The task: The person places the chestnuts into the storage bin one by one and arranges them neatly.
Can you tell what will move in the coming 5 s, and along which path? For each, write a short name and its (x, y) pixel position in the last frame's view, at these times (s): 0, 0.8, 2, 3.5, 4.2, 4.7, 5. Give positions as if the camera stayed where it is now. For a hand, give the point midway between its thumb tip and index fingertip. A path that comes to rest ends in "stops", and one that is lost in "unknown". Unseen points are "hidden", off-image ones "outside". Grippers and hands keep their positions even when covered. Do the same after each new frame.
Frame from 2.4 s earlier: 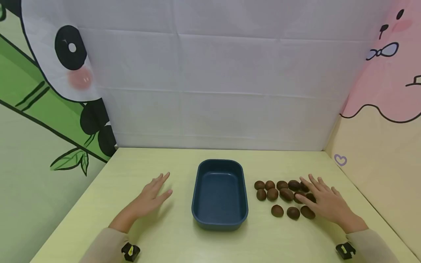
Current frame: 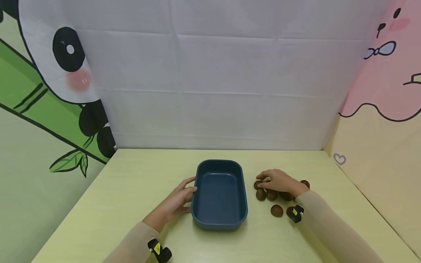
brown chestnut: (257, 186) (256, 185) (223, 162) (208, 175) stops
right hand: (251, 180) (249, 182) (216, 162) (201, 176) (212, 163) (232, 164) (244, 174)

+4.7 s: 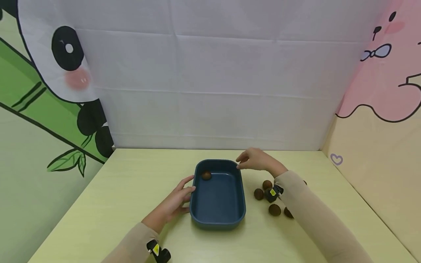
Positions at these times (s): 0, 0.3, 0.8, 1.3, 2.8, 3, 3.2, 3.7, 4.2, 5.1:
brown chestnut: (259, 194) (259, 194) (259, 194) (259, 194) (229, 171) (222, 170) (214, 173) (206, 180) (206, 183) (206, 183)
right hand: (231, 164) (242, 173) (250, 189) (249, 194) (221, 172) (213, 172) (205, 175) (198, 180) (198, 182) (202, 173)

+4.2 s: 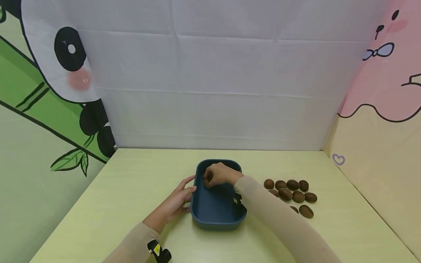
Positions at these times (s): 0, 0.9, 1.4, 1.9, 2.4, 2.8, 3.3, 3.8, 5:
brown chestnut: (269, 184) (269, 184) (269, 184) (269, 184) (269, 184) (268, 184) (267, 183) (264, 176) (212, 177)
right hand: (200, 181) (203, 173) (219, 169) (242, 172) (258, 180) (259, 184) (258, 183) (256, 176) (205, 178)

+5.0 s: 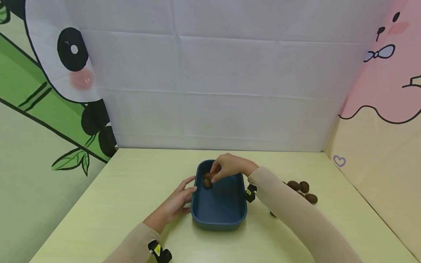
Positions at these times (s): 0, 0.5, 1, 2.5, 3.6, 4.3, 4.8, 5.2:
brown chestnut: (212, 178) (207, 188) (207, 191) stops
brown chestnut: (272, 196) (272, 196) (272, 196) (272, 196) (271, 196) (269, 192) (257, 186) (239, 184)
right hand: (206, 178) (200, 189) (201, 189) (238, 179) (263, 198) (261, 193) (249, 187) (230, 186)

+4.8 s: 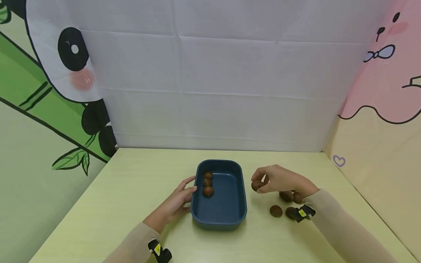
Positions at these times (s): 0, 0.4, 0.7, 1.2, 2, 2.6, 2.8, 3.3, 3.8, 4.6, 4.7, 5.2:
brown chestnut: (257, 186) (239, 184) (223, 191) (210, 199) (206, 199) stops
brown chestnut: (276, 211) (276, 211) (276, 211) (276, 211) (276, 211) (276, 211) (276, 211) (276, 211) (275, 211) (272, 207) (270, 203) (258, 194)
right hand: (249, 186) (230, 185) (215, 192) (202, 200) (202, 197) (214, 186) (222, 184) (249, 188) (266, 210) (264, 206) (261, 202) (249, 194)

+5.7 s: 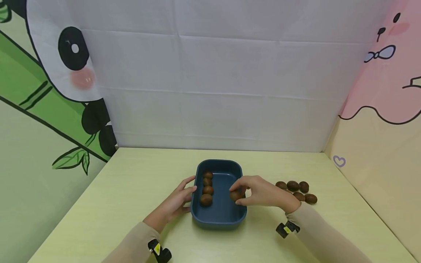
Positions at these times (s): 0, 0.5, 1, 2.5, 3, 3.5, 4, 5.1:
brown chestnut: (236, 196) (215, 209) (206, 212) stops
brown chestnut: (286, 195) (286, 195) (286, 195) (286, 195) (286, 195) (286, 195) (286, 195) (250, 174)
right hand: (227, 196) (207, 211) (198, 213) (219, 192) (250, 185) (273, 191) (274, 195) (239, 175)

